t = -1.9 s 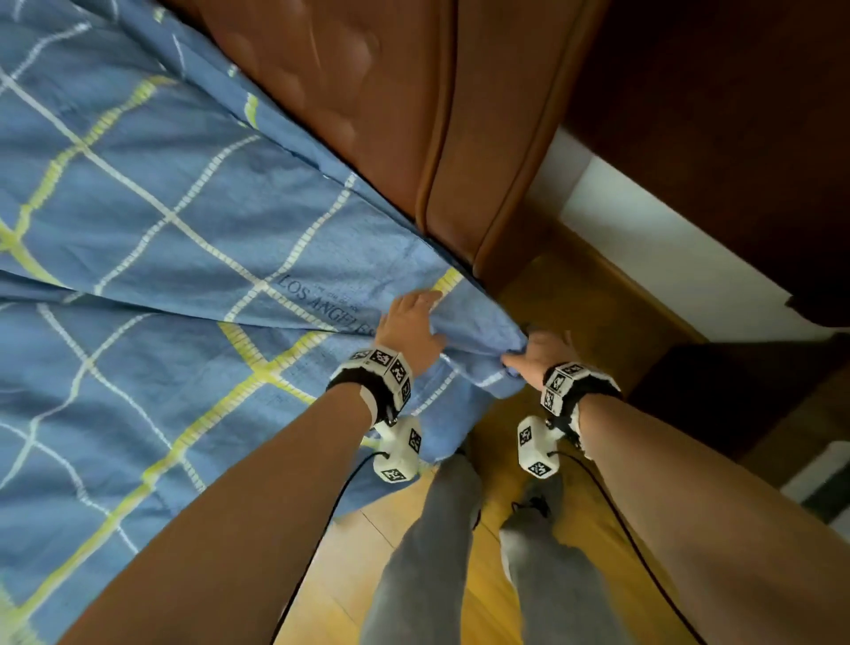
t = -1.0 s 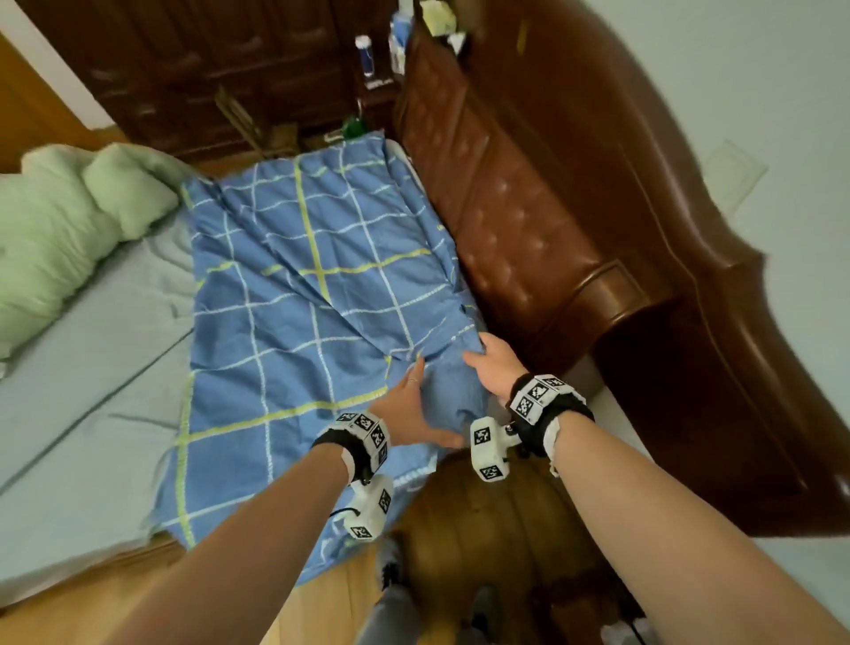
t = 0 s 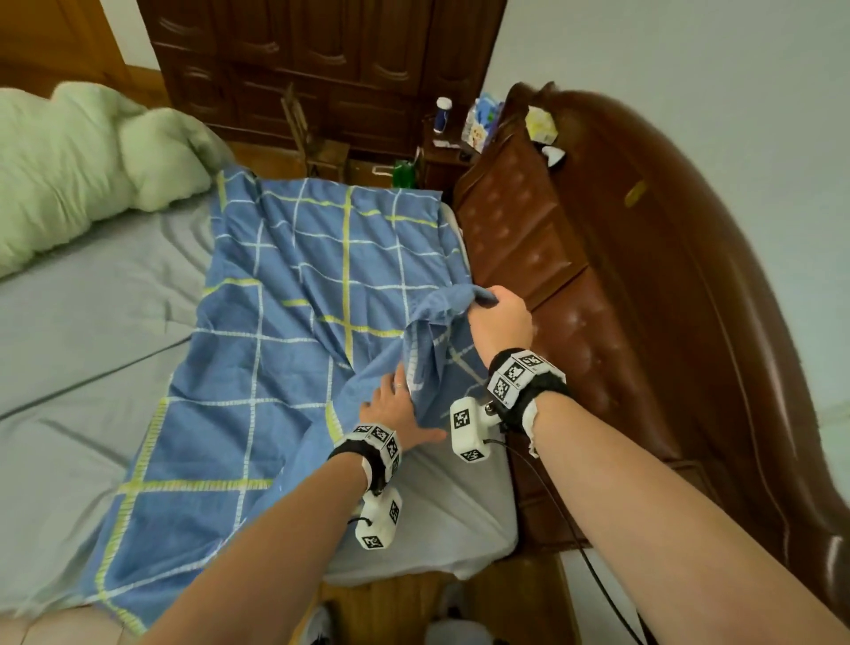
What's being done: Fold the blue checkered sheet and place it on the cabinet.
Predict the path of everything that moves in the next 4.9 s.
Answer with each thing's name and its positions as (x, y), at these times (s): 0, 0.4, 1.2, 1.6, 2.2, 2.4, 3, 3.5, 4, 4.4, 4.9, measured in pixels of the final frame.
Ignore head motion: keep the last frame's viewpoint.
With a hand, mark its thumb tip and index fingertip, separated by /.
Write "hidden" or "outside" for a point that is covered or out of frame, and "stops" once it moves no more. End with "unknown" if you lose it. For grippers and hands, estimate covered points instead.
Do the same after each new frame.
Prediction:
blue checkered sheet: (312, 352) (332, 345) (335, 311) (339, 285) (360, 285) (369, 280) (369, 275) (351, 281) stops
left hand: (444, 433)/(398, 367) (411, 370)/(401, 360) (284, 291)/(287, 284) (330, 232)/(332, 233) (346, 227)/(344, 224) (345, 206)/(341, 210) (324, 168)/(336, 139) (339, 230)/(342, 219) (385, 282)/(387, 276) (247, 385)/(243, 378) outside
right hand: (476, 300)/(478, 313) (516, 227)/(515, 253) (472, 256)/(477, 254) (357, 258)/(372, 197) (444, 186)/(435, 181) (478, 174)/(471, 166) (431, 176)/(447, 146) (381, 236)/(398, 226) (425, 289)/(436, 273) (318, 371)/(315, 350) outside

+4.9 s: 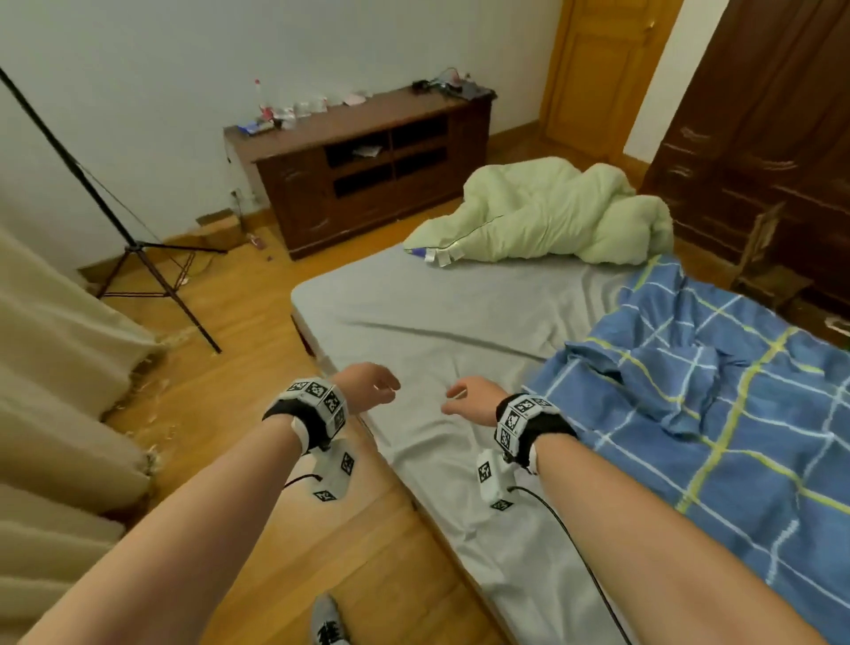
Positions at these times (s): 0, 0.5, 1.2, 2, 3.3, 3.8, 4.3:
left hand: (391, 393)/(396, 388) (157, 268)/(168, 273) (168, 140)/(174, 144) (322, 72)/(327, 77) (556, 43)/(555, 49) (658, 52)/(661, 56) (732, 87)/(731, 90)
right hand: (438, 411)/(446, 399) (213, 269)/(228, 269) (213, 146)/(224, 150) (347, 80)/(353, 83) (564, 59)/(567, 63) (657, 67)/(655, 72) (706, 99)/(705, 106)

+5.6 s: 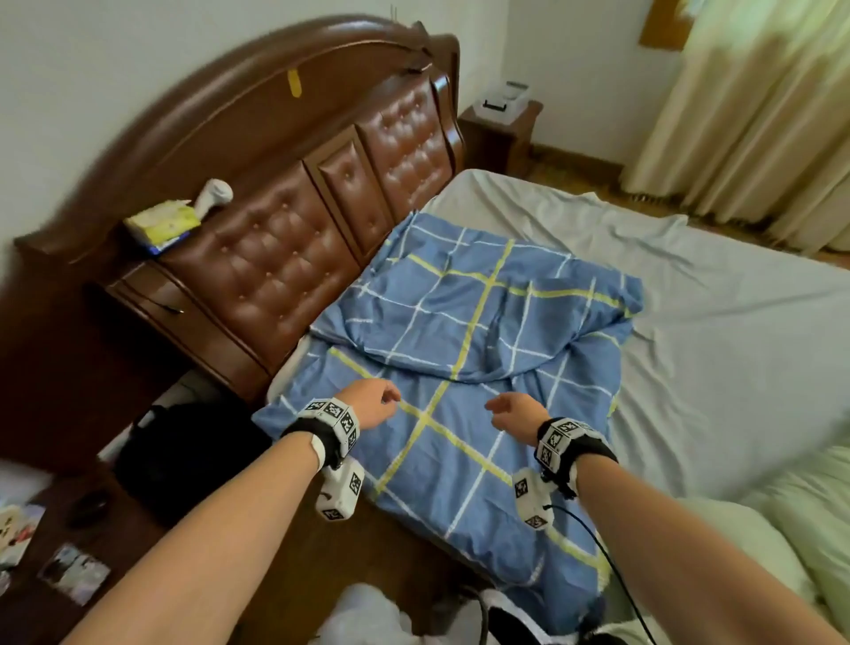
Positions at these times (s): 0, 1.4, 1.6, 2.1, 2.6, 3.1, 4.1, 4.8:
blue checkered sheet: (471, 366) (464, 332) (467, 329) (471, 335) (461, 370) (464, 386) (407, 358) (368, 371)
left hand: (392, 405)/(399, 400) (459, 340)/(464, 345) (458, 333)/(462, 337) (440, 342)/(444, 349) (421, 424)/(420, 427) (372, 442)/(383, 436) (322, 358)/(319, 363) (232, 438)/(237, 432)
right hand: (495, 423)/(484, 411) (573, 355)/(573, 363) (586, 355)/(593, 357) (616, 415)/(606, 411) (580, 537)/(579, 547) (456, 515)/(463, 518) (336, 387)/(373, 364) (252, 415)/(252, 412)

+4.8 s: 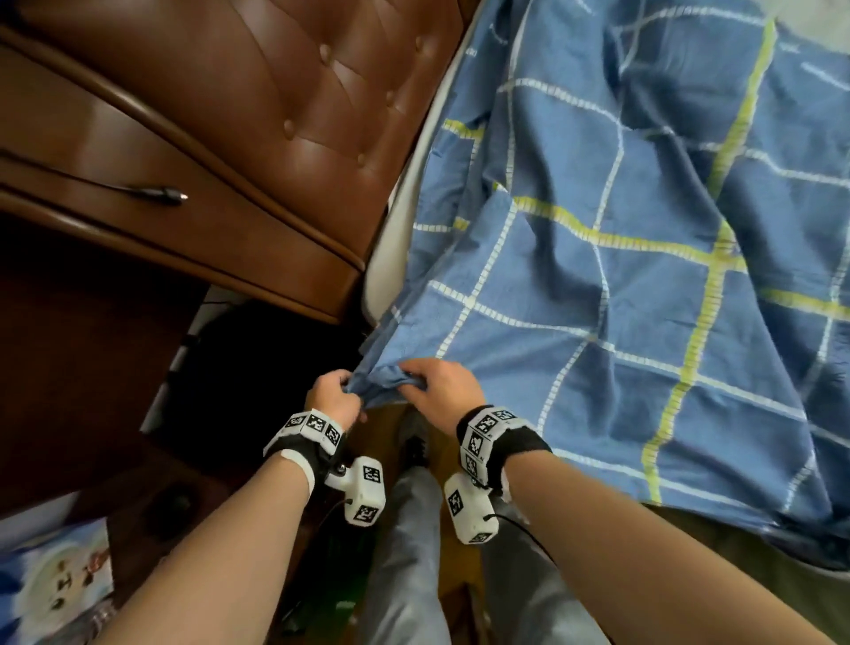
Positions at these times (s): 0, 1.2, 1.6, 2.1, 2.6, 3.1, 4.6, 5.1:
blue checkered sheet: (624, 279) (658, 206) (632, 171) (645, 178) (719, 228) (845, 303) outside outside
left hand: (356, 406)/(362, 395) (513, 185)/(487, 194) (428, 159)/(414, 176) (470, 193)/(456, 190) (597, 148)/(577, 199) (843, 239)/(814, 178) outside outside
right hand: (401, 385)/(393, 374) (542, 213)/(564, 180) (494, 214)/(515, 181) (476, 202)/(486, 201) (551, 256)/(577, 245) (772, 404)/(774, 399) outside outside

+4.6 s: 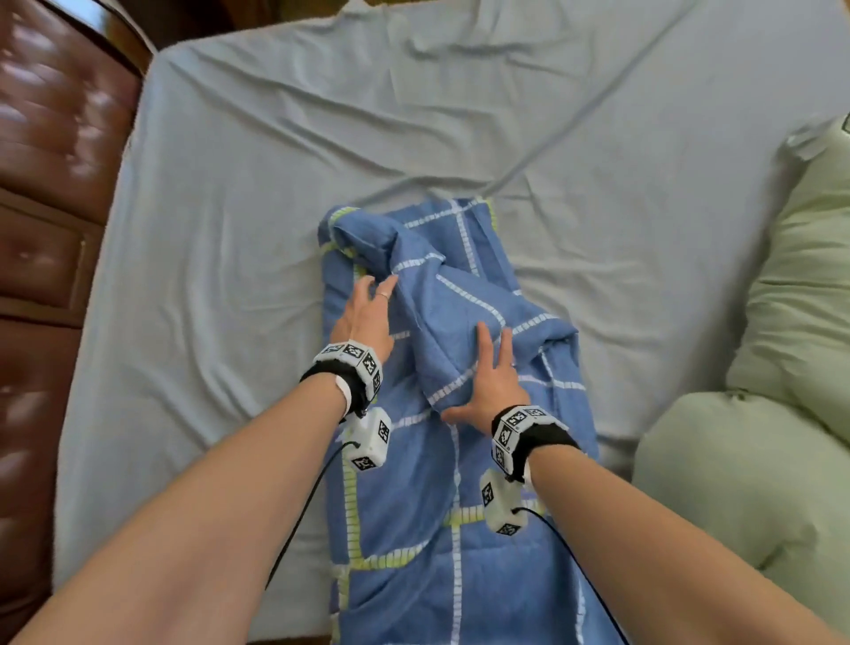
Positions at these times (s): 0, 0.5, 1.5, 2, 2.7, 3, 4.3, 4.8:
blue checkered sheet: (452, 419) (430, 387) (382, 319) (422, 358) (432, 401) (444, 453) outside outside
left hand: (374, 335)/(392, 278) (398, 258)/(401, 251) (320, 198)/(307, 190) (372, 324)/(327, 329) (396, 517)/(324, 483) (409, 589)/(361, 594) outside outside
right hand: (444, 418)/(480, 327) (499, 304)/(500, 299) (420, 209)/(440, 166) (419, 338)/(439, 302) (535, 531)/(607, 514) (538, 584)/(595, 578) outside outside

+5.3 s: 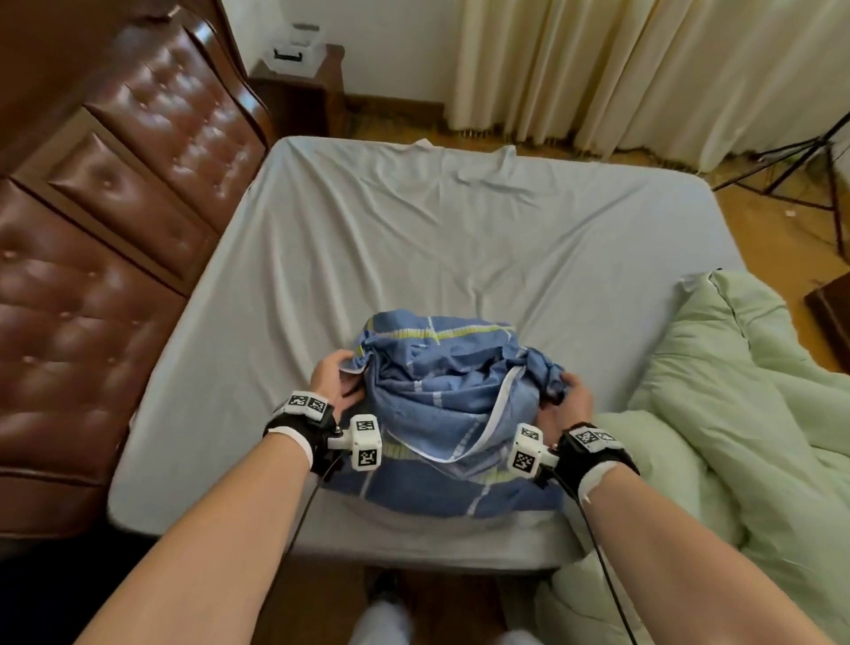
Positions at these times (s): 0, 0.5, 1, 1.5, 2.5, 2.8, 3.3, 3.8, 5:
blue checkered sheet: (445, 406) (450, 382) (448, 385) (441, 395) (433, 388) (433, 389) (307, 431) (279, 433) (350, 394)
left hand: (356, 355)/(367, 356) (392, 380)/(391, 372) (419, 361)/(407, 330) (419, 373)/(403, 338) (389, 446)/(354, 483) (418, 451)/(408, 465) (230, 435)/(217, 435) (216, 474)/(203, 500) (356, 400)/(357, 379)
right hand: (555, 377)/(545, 379) (500, 393)/(512, 388) (467, 349)/(493, 323) (440, 368)/(471, 340) (451, 462)/(455, 417) (453, 459)/(468, 422) (296, 468)/(311, 430) (262, 464)/(277, 432) (399, 440)/(404, 419)

